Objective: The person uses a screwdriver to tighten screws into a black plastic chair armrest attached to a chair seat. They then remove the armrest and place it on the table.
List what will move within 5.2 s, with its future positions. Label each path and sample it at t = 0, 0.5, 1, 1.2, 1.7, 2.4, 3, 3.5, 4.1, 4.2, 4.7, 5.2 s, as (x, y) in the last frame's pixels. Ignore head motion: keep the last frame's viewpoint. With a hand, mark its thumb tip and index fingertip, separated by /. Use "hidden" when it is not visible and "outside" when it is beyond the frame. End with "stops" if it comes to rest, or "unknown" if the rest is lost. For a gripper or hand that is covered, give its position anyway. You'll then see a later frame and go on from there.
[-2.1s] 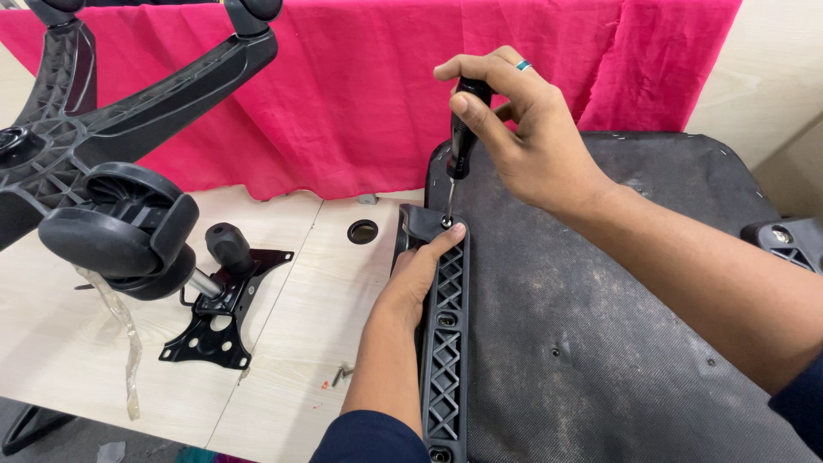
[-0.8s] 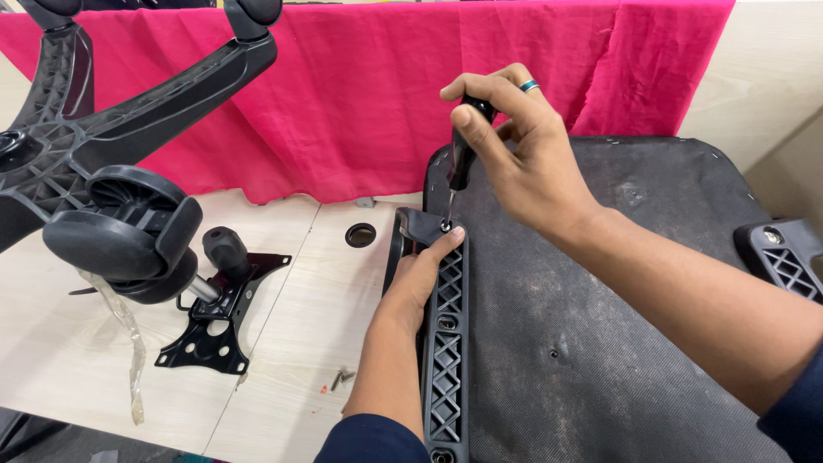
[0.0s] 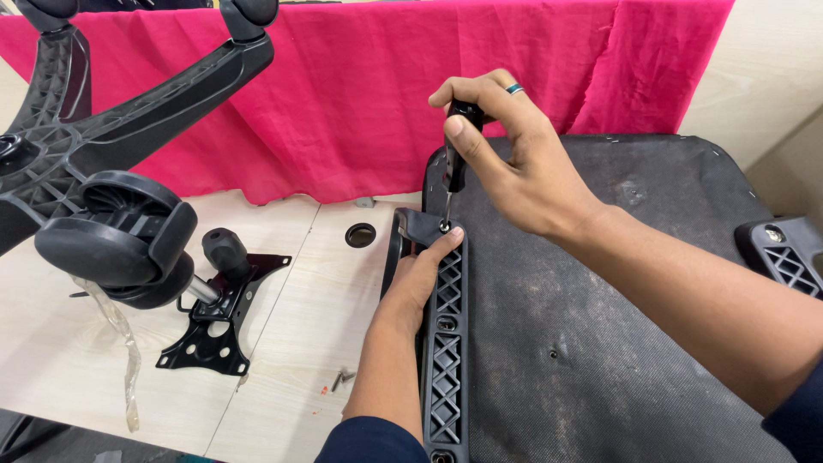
black-handled screwdriver: (457, 161) (458, 161) (460, 159) (461, 156) (454, 155) (477, 150) (470, 153) (472, 153) (480, 158) (479, 155) (476, 151) (471, 153)
left hand: (460, 233)/(453, 252) (462, 234)/(451, 255) (462, 234)/(450, 253) (462, 234)/(452, 256) (460, 233)/(454, 253) (464, 231)/(449, 250) (479, 234)/(458, 241) stops
right hand: (447, 128)/(432, 102) (447, 139)/(437, 94) (456, 138)/(452, 100) (456, 125)/(445, 71) (459, 115)/(435, 75) (488, 98)/(467, 58) (458, 119)/(461, 78) (470, 101)/(463, 87) (481, 122)/(476, 67) (486, 111)/(479, 47) (491, 110)/(480, 68) (479, 113)/(469, 67)

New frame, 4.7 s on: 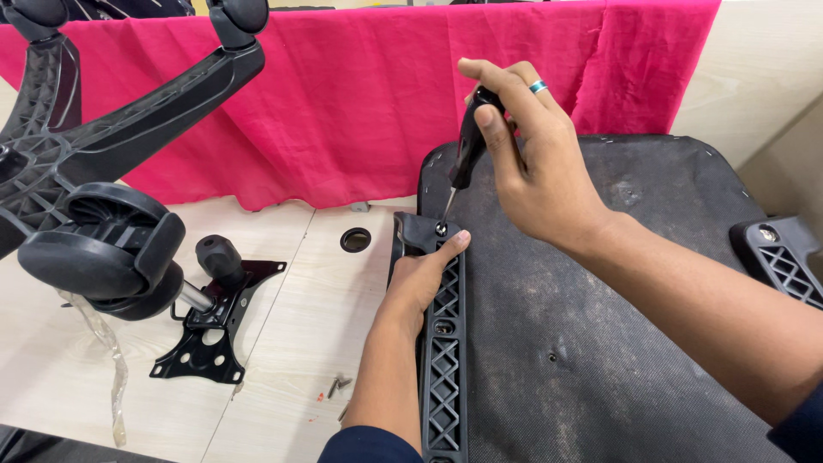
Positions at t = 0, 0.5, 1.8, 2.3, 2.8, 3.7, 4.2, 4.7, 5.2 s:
black-handled screwdriver: (467, 156) (461, 158) (450, 166) (470, 166) (467, 167) (454, 170) (461, 170) (469, 170) (460, 170)
right hand: (480, 115)/(469, 73) (468, 118)/(457, 73) (445, 137)/(430, 90) (461, 127)/(466, 103) (453, 132)/(465, 109) (443, 130)/(432, 116) (461, 133)/(446, 116) (472, 137)/(459, 100) (460, 146)/(456, 79)

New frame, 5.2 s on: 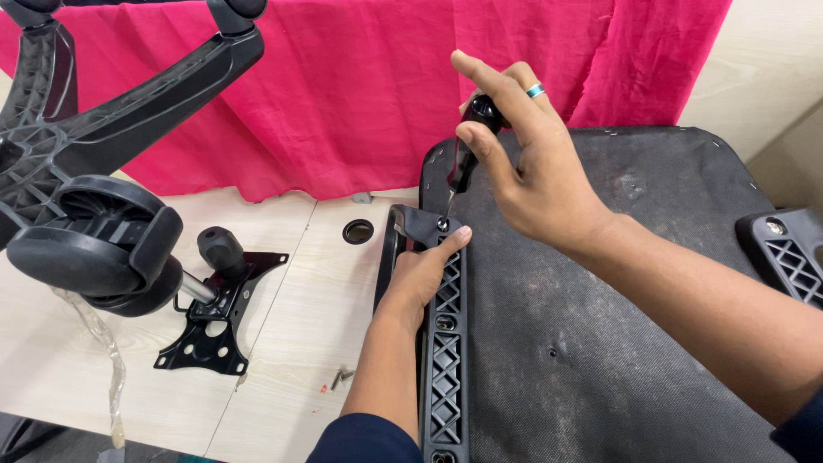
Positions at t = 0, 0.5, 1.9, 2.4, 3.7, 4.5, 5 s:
right hand: (463, 135)/(459, 65) (455, 119)/(446, 60) (449, 133)/(436, 92) (459, 122)/(450, 66) (460, 134)/(450, 90) (463, 132)/(441, 81) (456, 137)/(434, 82)

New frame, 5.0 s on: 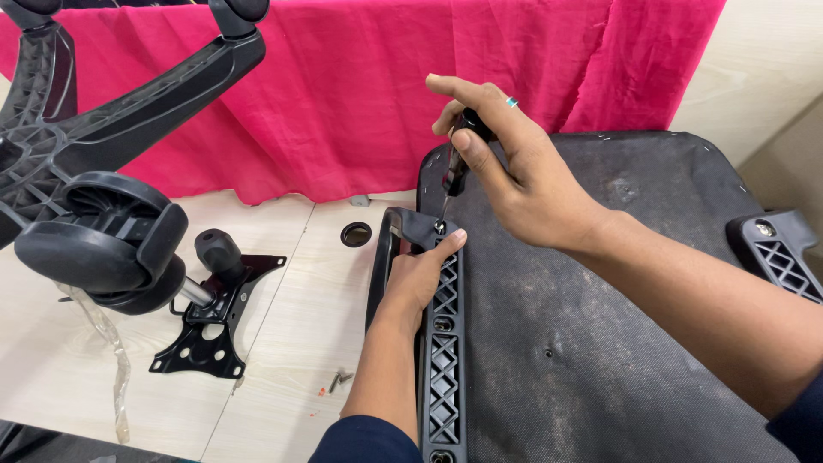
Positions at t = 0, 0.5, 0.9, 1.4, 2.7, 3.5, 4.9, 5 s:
right hand: (454, 137)/(432, 83) (449, 149)/(446, 77) (450, 134)/(441, 75) (448, 128)/(443, 93) (466, 115)/(449, 80) (460, 120)/(455, 114) (461, 111)/(459, 90) (453, 106)/(479, 113)

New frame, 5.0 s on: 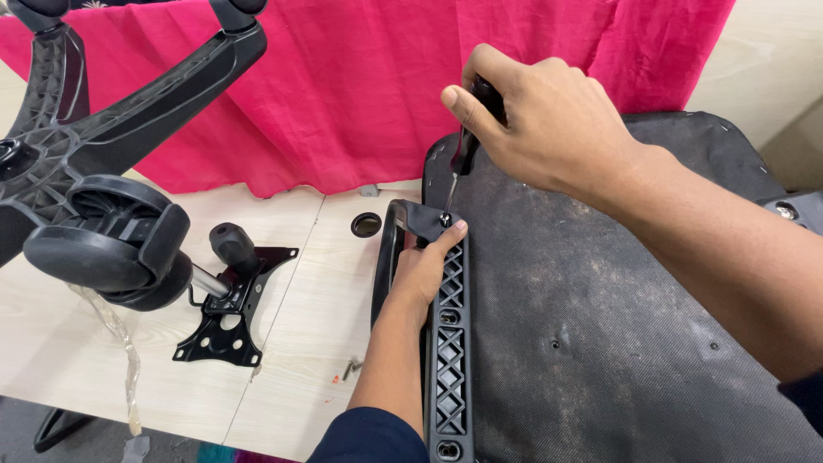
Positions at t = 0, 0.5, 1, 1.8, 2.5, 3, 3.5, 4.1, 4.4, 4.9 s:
black-handled screwdriver: (465, 147) (467, 148) (468, 147) (465, 148) (468, 152) (474, 158) (479, 156) (466, 157) (467, 154) (470, 151)
left hand: (464, 227)/(454, 247) (463, 228)/(455, 249) (464, 229)/(454, 250) (464, 227)/(453, 250) (464, 227)/(452, 244) (465, 227)/(449, 246) (463, 229)/(451, 240) (463, 228)/(445, 244) (462, 228)/(436, 228) (462, 228)/(454, 248)
right hand: (455, 94)/(483, 99) (459, 96)/(485, 91) (462, 96)/(481, 86) (455, 101)/(455, 74) (462, 110)/(491, 110) (470, 114)/(514, 134) (482, 104)/(511, 116) (457, 105)/(467, 86) (459, 107)/(495, 121) (464, 123)/(490, 113)

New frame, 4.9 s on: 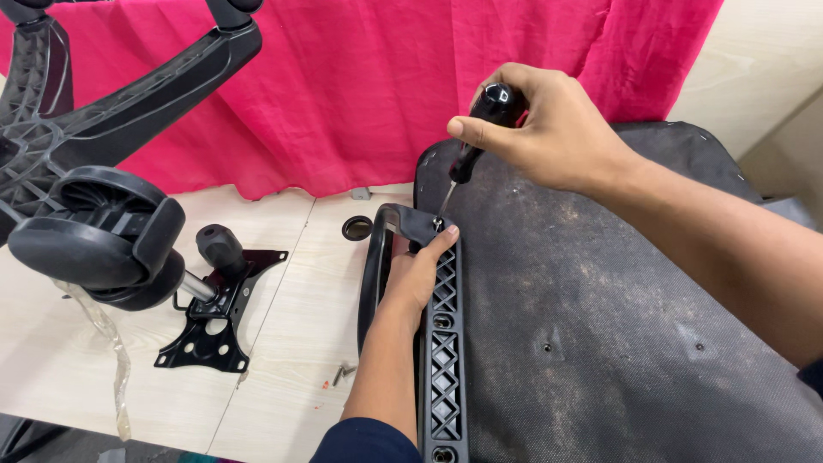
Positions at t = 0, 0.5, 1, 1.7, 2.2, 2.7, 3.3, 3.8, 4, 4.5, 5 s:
black-handled screwdriver: (467, 156) (522, 164) (463, 211) (460, 204) (458, 206) (463, 207) (473, 212) (542, 270) (554, 278) (558, 298) (567, 310)
black plastic lattice armrest: (441, 329) (439, 334) (439, 335) (443, 331) (444, 330) (447, 330) (452, 333) (454, 337) (455, 337) (462, 340) (475, 343)
metal armrest screw: (438, 224) (436, 227) (434, 223) hidden hidden hidden hidden (475, 226) (482, 241) (488, 255) (502, 258)
left hand: (456, 232)/(447, 253) (453, 234)/(447, 259) (449, 232)/(440, 246) (456, 226)/(454, 240) (458, 225)/(457, 243) (461, 224)/(460, 239) (464, 226)/(461, 250) (426, 214)/(432, 251) (430, 212)/(420, 235) (410, 220)/(419, 250) (430, 231)/(428, 262)
right hand: (462, 127)/(486, 119) (500, 72)/(501, 110) (438, 226)/(441, 212) (433, 219)/(449, 211) (442, 215)/(440, 209) (440, 213)/(453, 206) (451, 208)/(470, 204) (475, 205)/(485, 232) (484, 222)/(488, 245) (488, 234)/(489, 257) (507, 237)/(506, 253)

